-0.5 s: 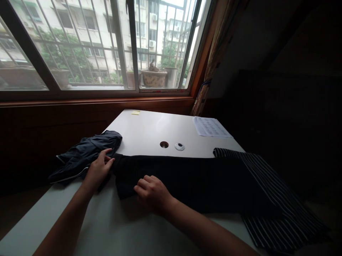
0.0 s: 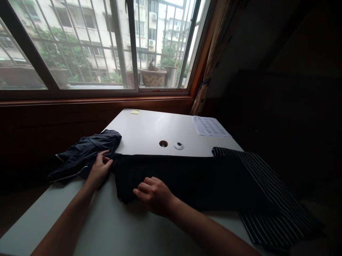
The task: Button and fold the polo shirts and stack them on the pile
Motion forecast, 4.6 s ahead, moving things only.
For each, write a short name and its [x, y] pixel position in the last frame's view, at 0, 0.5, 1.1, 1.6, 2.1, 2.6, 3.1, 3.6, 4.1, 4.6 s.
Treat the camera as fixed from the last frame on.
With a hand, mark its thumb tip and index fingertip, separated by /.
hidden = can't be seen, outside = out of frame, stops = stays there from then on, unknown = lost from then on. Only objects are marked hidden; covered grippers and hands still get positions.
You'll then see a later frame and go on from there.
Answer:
left hand: [113, 159]/[108, 151] [113, 157]/[111, 149] [132, 166]/[135, 156] [124, 154]/[127, 153] [125, 152]/[132, 148] [149, 168]/[152, 157] [159, 165]/[162, 156] [158, 167]/[161, 157] stops
right hand: [138, 195]/[136, 194] [134, 200]/[128, 195] [140, 183]/[138, 170] [148, 179]/[147, 166] [150, 188]/[149, 170] [156, 196]/[154, 176] [162, 167]/[161, 156] [163, 168]/[164, 157] [195, 171]/[194, 160] [257, 188]/[266, 185]

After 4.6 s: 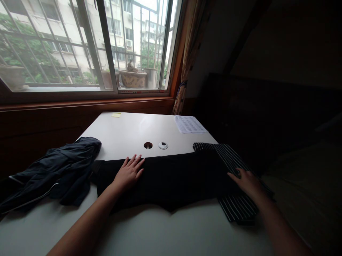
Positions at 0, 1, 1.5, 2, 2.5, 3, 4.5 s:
black trousers: [168, 182] [161, 182] [141, 180] [141, 186] [160, 186] [162, 184] [163, 182]
left hand: [143, 170]/[145, 159] [111, 177]/[115, 164] [110, 178]/[115, 165] [110, 177]/[113, 163] [134, 178]/[139, 169] [135, 169]/[141, 168] [137, 155]/[135, 152]
right hand: [230, 173]/[236, 170] [209, 153]/[210, 152] [127, 204]/[128, 192] [176, 183]/[173, 168] [190, 183]/[187, 178] [163, 216]/[162, 212] [149, 226]/[147, 222]

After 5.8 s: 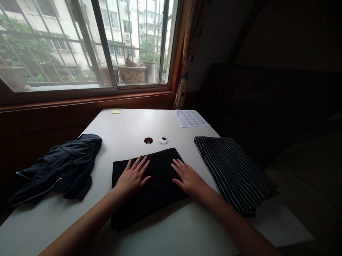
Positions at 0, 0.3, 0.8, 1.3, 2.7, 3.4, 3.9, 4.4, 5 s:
left hand: [151, 177]/[151, 161] [146, 178]/[146, 161] [155, 177]/[152, 161] [145, 170]/[143, 155] [114, 163]/[121, 159] [120, 162]/[122, 160] stops

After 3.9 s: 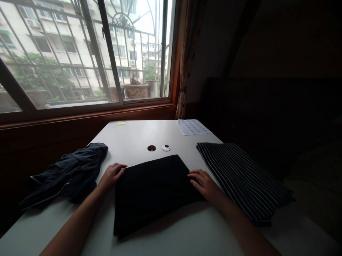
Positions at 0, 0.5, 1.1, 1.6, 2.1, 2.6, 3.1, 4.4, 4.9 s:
right hand: [192, 181]/[188, 177] [192, 181]/[188, 177] [192, 181]/[188, 177] [192, 181]/[188, 177] [192, 181]/[188, 177] [192, 181]/[188, 177] [192, 182]/[187, 178] [189, 196]/[185, 178] [189, 191]/[188, 174]

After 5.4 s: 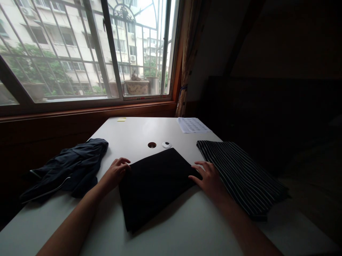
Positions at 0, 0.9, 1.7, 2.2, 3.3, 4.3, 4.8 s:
black trousers: [156, 185] [156, 189] [166, 197] [168, 194] [165, 191] [159, 185] [158, 185]
left hand: [124, 170]/[129, 172] [129, 190]/[128, 199] [148, 236]/[151, 244] [158, 201]/[164, 204] [141, 158]/[139, 159] [142, 157]/[145, 150] [143, 159]/[145, 151]
right hand: [190, 175]/[189, 168] [180, 196]/[174, 198] [162, 169]/[161, 159] [171, 157]/[171, 151] [165, 160]/[162, 153] [152, 173]/[154, 160] [172, 192]/[170, 172]

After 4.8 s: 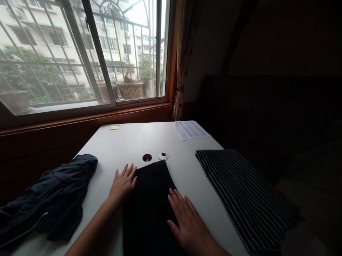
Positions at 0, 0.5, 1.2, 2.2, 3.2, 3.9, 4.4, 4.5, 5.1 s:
black trousers: [154, 212] [154, 213] [152, 210] [152, 210] [153, 211] [157, 215] [182, 219] stops
left hand: [137, 178]/[139, 167] [166, 175]/[166, 163] [153, 165]/[155, 164] [153, 165]/[154, 165] [153, 164]/[154, 165] [142, 163]/[143, 163] [136, 191]/[138, 184] [142, 191]/[144, 183] [148, 181]/[144, 186]
right hand: [170, 221]/[167, 196] [175, 230]/[172, 203] [176, 230]/[172, 203] [177, 230]/[172, 203] [184, 219]/[178, 199] [190, 225]/[180, 203] [224, 236]/[211, 207] [222, 230]/[211, 202] [192, 203]/[189, 197]

